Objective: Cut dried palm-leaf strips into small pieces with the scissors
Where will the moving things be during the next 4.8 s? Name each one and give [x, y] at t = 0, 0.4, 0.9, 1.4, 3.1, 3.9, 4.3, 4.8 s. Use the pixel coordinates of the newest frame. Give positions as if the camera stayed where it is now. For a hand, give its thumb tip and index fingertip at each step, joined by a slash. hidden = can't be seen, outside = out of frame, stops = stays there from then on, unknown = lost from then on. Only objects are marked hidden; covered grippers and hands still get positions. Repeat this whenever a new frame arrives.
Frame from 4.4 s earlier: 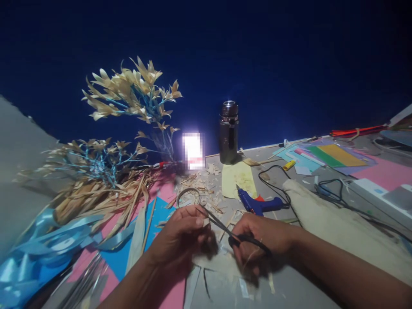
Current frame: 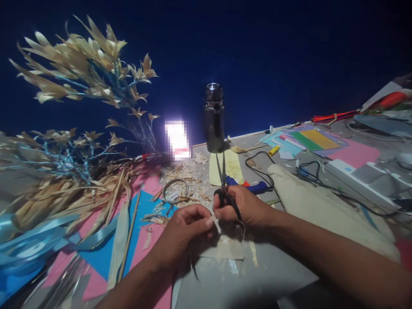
black-handled scissors: [223, 185] [227, 184] [231, 177] [227, 180] [218, 187] [221, 190] [223, 192] [209, 219]
small palm-leaf piece: [215, 221] [211, 216] [212, 214] [214, 207] hidden hidden hidden hidden
wide palm-leaf strip: [222, 250] [222, 250] [222, 250] [222, 250] [222, 250] [206, 219] [209, 208] [190, 207]
left hand: [215, 222]/[209, 224] [209, 214]/[205, 218] [208, 215]/[204, 216] [215, 213]/[210, 215] unknown
right hand: [212, 220]/[216, 208] [212, 220]/[213, 204] [217, 209]/[215, 198] [210, 209]/[216, 198] [217, 201]/[227, 198] unknown

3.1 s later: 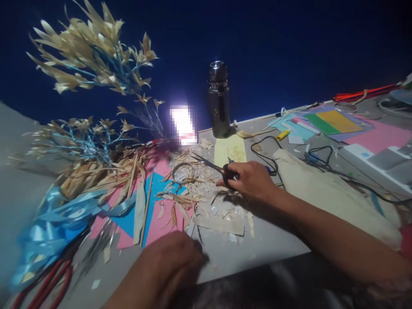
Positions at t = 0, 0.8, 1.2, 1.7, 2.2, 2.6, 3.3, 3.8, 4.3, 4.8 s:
black-handled scissors: [220, 170] [222, 172] [223, 174] [211, 197] [211, 197] [211, 197] [210, 198] [211, 198] [225, 166] [222, 173]
wide palm-leaf strip: [220, 224] [207, 197] [209, 187] [192, 186] [194, 186] [193, 186] [191, 186] [194, 192] [208, 187] [213, 191]

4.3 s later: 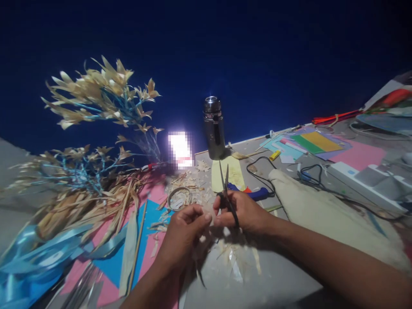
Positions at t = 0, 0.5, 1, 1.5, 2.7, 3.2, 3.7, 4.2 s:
black-handled scissors: [225, 192] [223, 199] [222, 202] [228, 194] [228, 194] [228, 195] [225, 196] [224, 193]
wide palm-leaf strip: [210, 216] [215, 220] [219, 220] [217, 220] [217, 229] [215, 225] [215, 225] [211, 221]
left hand: [213, 214]/[205, 219] [220, 224]/[210, 229] [220, 234]/[213, 241] [218, 221]/[213, 223] [217, 230]/[207, 238] [216, 226]/[208, 231] [215, 222]/[208, 230] [206, 221]/[202, 228]

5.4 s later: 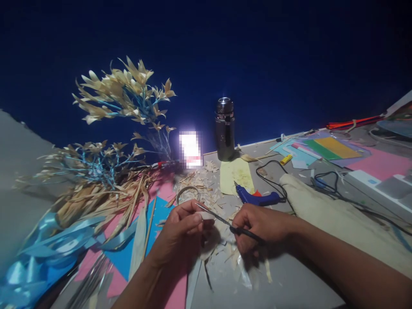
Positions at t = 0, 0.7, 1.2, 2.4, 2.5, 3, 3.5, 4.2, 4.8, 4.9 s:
black-handled scissors: [228, 224] [228, 228] [236, 192] [219, 223] [219, 223] [218, 222] [219, 222] [239, 193] [244, 194] [242, 196]
wide palm-leaf strip: [207, 216] [206, 220] [213, 219] [208, 210] [208, 210] [207, 210] [208, 211] [221, 221] [219, 212] [218, 212]
left hand: [205, 216]/[203, 214] [206, 219]/[201, 217] [212, 213]/[205, 215] [214, 214]/[206, 219] [214, 214]/[206, 220] [214, 214]/[206, 221] [213, 214]/[205, 221] [220, 228]/[211, 230] [224, 222]/[220, 219] [224, 220]/[219, 222]
right hand: [235, 257]/[245, 251] [234, 259]/[250, 254] [221, 221]/[227, 213] [212, 241]/[230, 259] [212, 240]/[230, 260] [211, 244]/[231, 262] [213, 242]/[229, 260] [223, 220]/[226, 211] stops

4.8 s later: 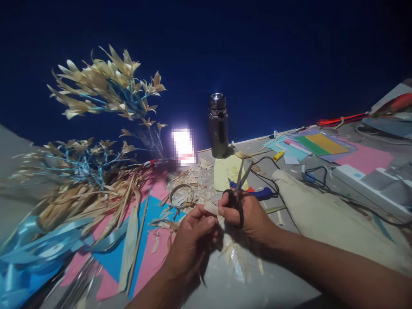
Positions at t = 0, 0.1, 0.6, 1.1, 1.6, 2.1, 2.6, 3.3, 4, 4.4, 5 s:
black-handled scissors: [237, 191] [235, 192] [210, 222] [210, 224] [211, 224] [210, 224] [210, 223] [218, 209] [219, 224] [219, 226] [219, 228]
wide palm-leaf strip: [212, 209] [211, 209] [196, 207] [195, 209] [195, 210] [196, 210] [195, 208] [202, 213] [197, 217] stops
left hand: [217, 219]/[213, 216] [217, 217]/[211, 219] [204, 212]/[197, 218] [202, 215]/[195, 219] [201, 215]/[196, 220] [202, 213]/[196, 218] [205, 211]/[197, 219] [201, 215]/[197, 215] [195, 220]/[190, 218] [196, 220]/[193, 216] [193, 218]/[189, 214]
right hand: [214, 214]/[222, 207] [212, 216]/[219, 208] [207, 245]/[219, 255] [210, 249]/[226, 257] [210, 250]/[226, 255] [210, 251]/[226, 255] [207, 249]/[225, 257] [216, 222]/[224, 238] [226, 248]/[236, 256] [224, 253]/[239, 255] [225, 256]/[241, 258]

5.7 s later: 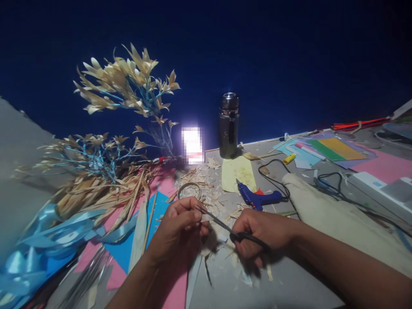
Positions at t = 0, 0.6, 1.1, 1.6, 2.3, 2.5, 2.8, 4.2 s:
black-handled scissors: [229, 229] [229, 228] [229, 226] [228, 228] [229, 216] [238, 193] [248, 188] [252, 173]
wide palm-leaf strip: [206, 218] [205, 215] [204, 212] [202, 213] [205, 213] [211, 208] [228, 213] hidden
left hand: [206, 217]/[201, 213] [205, 215]/[201, 211] [204, 212]/[196, 212] [203, 214]/[195, 213] [207, 212]/[199, 214] [210, 208]/[206, 209] [228, 215]/[223, 217] [213, 158]/[212, 159]
right hand: [235, 262]/[250, 260] [234, 262]/[246, 261] [233, 258]/[247, 256] [233, 260]/[247, 259] [233, 248]/[243, 246] [228, 226]/[229, 214] [228, 216]/[231, 205] [238, 192]/[242, 187]

